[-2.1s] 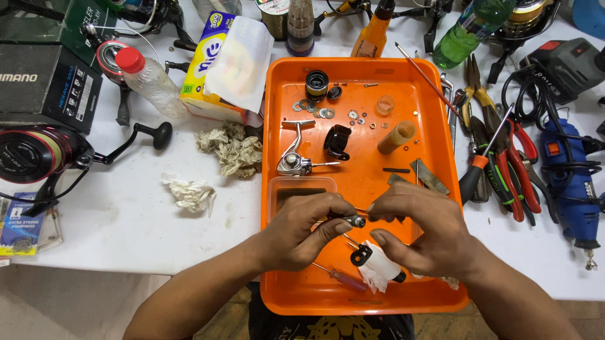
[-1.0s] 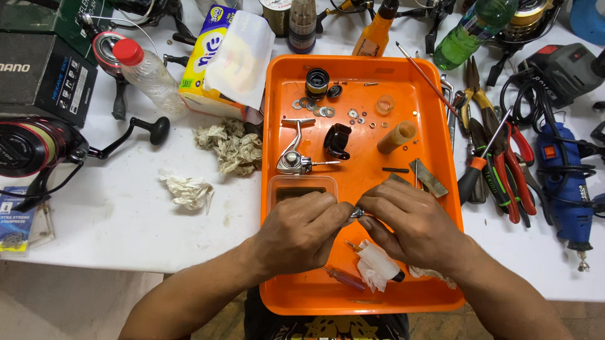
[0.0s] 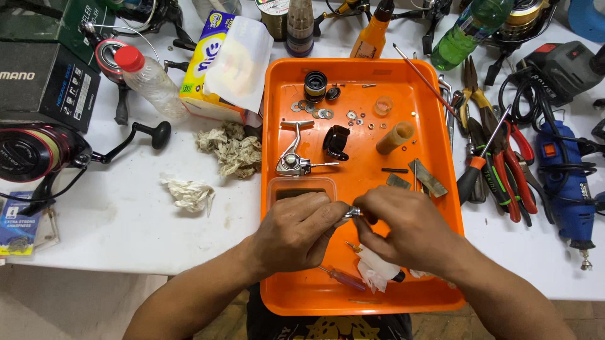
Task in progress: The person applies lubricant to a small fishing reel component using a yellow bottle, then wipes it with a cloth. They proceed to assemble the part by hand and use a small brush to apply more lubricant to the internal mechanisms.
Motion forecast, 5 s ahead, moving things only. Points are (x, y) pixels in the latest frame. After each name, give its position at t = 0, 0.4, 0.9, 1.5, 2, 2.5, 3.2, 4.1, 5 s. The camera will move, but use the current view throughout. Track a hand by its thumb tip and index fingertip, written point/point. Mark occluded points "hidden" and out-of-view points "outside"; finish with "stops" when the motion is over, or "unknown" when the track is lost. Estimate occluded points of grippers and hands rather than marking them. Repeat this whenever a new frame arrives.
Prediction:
chrome bail wire with roller and black end bracket: (351, 213) (352, 213) (353, 217) (352, 217) (352, 216) (353, 216) (352, 217) (295, 189) (319, 204)
left hand: (340, 215)/(349, 218) (340, 214)/(351, 216) (343, 216)/(354, 221) (342, 218)/(352, 221) (344, 215)/(353, 219) (343, 216)/(352, 221) (343, 217)/(351, 220) (283, 170)/(297, 171) (318, 183)/(330, 191)
right hand: (353, 217)/(355, 215) (358, 220)/(358, 209) (368, 214)/(355, 216) (360, 219)/(359, 224) (361, 217)/(352, 209) (363, 217)/(354, 211) (357, 219)/(352, 210) (396, 171)/(391, 189) (399, 202)/(397, 194)

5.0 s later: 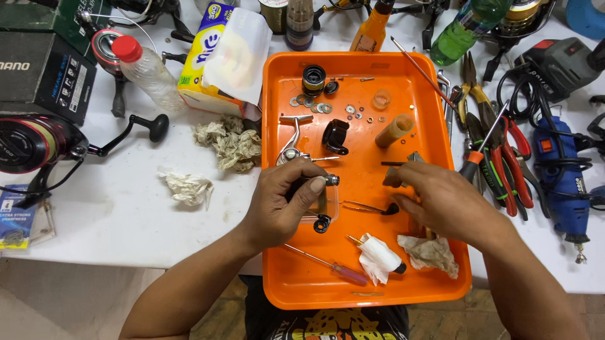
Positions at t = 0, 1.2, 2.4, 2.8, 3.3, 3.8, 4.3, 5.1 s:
chrome bail wire with roller and black end bracket: (320, 196) (345, 222) (351, 211) (362, 198) (399, 193) (398, 190) (398, 189) (392, 192)
small black plastic bail arm: (390, 209) (382, 203) (375, 197) (395, 193) (413, 196) (413, 198) (405, 196) (405, 191)
left hand: (318, 176)/(330, 184) (352, 213)/(365, 215) (349, 207)/(357, 206) (361, 196)/(363, 196) (395, 198)/(393, 190) (392, 195)/(394, 186) (389, 193)/(393, 189) (385, 194)/(389, 189)
right hand: (398, 196)/(396, 189) (380, 213)/(386, 204) (383, 204)/(364, 187) (401, 199)/(392, 192) (415, 201)/(406, 186) (415, 205)/(402, 180) (407, 206)/(405, 185) (392, 203)/(406, 185)

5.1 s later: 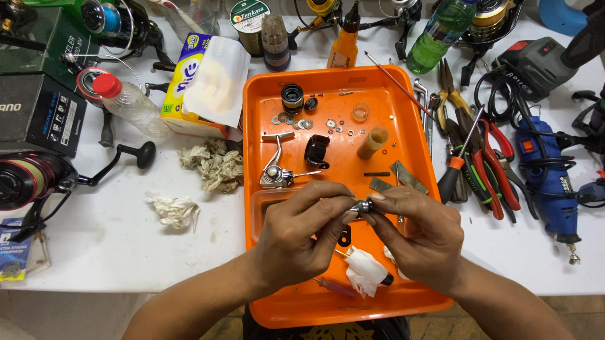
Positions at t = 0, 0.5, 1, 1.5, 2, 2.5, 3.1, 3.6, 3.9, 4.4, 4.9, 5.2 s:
chrome bail wire with roller and black end bracket: (356, 209) (353, 207) (350, 209) (351, 209) (350, 209) (351, 212) (332, 214) (354, 219) stops
small black plastic bail arm: (368, 208) (364, 209) (364, 209) (364, 211) (363, 209) (363, 212) (356, 220) (362, 216) (362, 221) (363, 221) (366, 226) (370, 231)
left hand: (348, 212)/(353, 206) (343, 212)/(350, 202) (342, 213)/(347, 205) (337, 213)/(347, 203) (339, 214)/(346, 204) (333, 215)/(345, 206) (344, 225)/(343, 210) (328, 230)/(347, 213) (330, 225)/(348, 216) (340, 221)/(349, 216) (335, 221)/(344, 217) (341, 222)/(345, 218)
right hand: (366, 217)/(376, 200) (366, 223)/(373, 201) (366, 223)/(372, 203) (368, 224)/(371, 202) (364, 223)/(372, 203) (365, 225)/(369, 205) (363, 228)/(372, 219) (361, 230)/(368, 214) (360, 228)/(369, 215) (372, 233)/(376, 214) (374, 229)/(375, 213) (379, 229)/(372, 212)

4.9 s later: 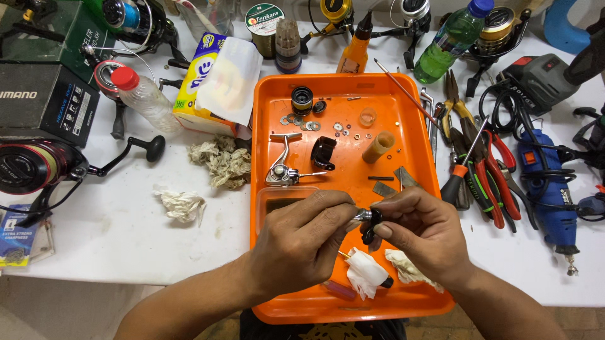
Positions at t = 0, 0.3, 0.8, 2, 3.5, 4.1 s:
chrome bail wire with roller and black end bracket: (360, 216) (360, 218) (359, 224) (363, 234) (356, 238) (359, 229)
small black plastic bail arm: (372, 227) (377, 231) (384, 233) (383, 244) (369, 244) (367, 238)
left hand: (346, 216)/(354, 214) (352, 218)/(355, 215) (352, 227)/(352, 222) (361, 236)/(361, 232) (354, 240)/(355, 234) (354, 232)/(355, 227)
right hand: (380, 229)/(381, 214) (386, 229)/(378, 213) (393, 230)/(377, 216) (395, 240)/(376, 225) (379, 238)/(376, 221) (375, 234)/(367, 218)

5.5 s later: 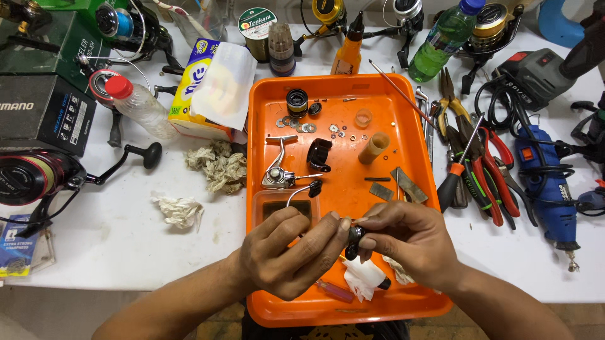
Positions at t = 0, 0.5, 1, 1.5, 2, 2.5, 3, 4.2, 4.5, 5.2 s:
chrome bail wire with roller and black end bracket: (295, 198) (298, 200) (298, 198) (294, 199) (309, 205) (303, 205) (300, 205) (318, 231) stops
small black plastic bail arm: (354, 242) (355, 241) (354, 241) (351, 242) (356, 243) (356, 242) (362, 238) (369, 235) (369, 241) (365, 282)
left hand: (337, 236)/(347, 220) (337, 242)/(347, 225) (335, 243)/(346, 224) (333, 239)/(344, 223) (319, 252)/(348, 229) (326, 253)/(347, 229) (342, 243)/(350, 227) (363, 231)/(352, 226) (362, 242)/(354, 228) (348, 278)/(354, 265)
right hand: (367, 244)/(363, 231) (366, 249)/(368, 232) (366, 249)/(367, 233) (362, 251)/(365, 236) (366, 251)/(371, 236) (365, 251)/(368, 236) (372, 243)/(372, 231) (377, 236)/(373, 218) (379, 241)/(368, 221) (377, 293)/(365, 239)

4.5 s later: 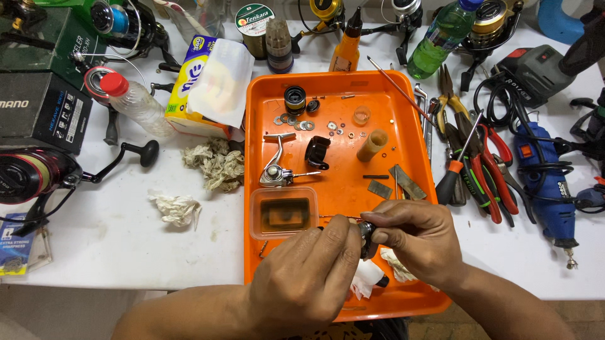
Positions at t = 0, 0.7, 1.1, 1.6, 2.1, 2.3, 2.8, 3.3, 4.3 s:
chrome bail wire with roller and black end bracket: (320, 229) (319, 229) (310, 234) (313, 247) (314, 240) (320, 231) (312, 232) (309, 235) (322, 236)
small black plastic bail arm: (367, 239) (363, 280) (373, 292) (380, 303) (380, 297) (374, 284) (375, 275) (377, 274) (373, 267)
left hand: (359, 240)/(352, 226) (346, 277)/(352, 263) (345, 302)/(366, 279) (361, 289)/(369, 282) (363, 297)/(368, 283) (354, 283)/(364, 269) (356, 277)/(365, 257) (358, 277)/(363, 259) (353, 272)/(356, 253)
right hand: (377, 239)/(366, 219) (375, 291)/(364, 237) (382, 290)/(354, 239) (391, 305)/(358, 246) (389, 299)/(379, 266) (383, 295)/(384, 272) (384, 283)/(382, 265) (385, 283)/(385, 262) (382, 271)/(383, 254)

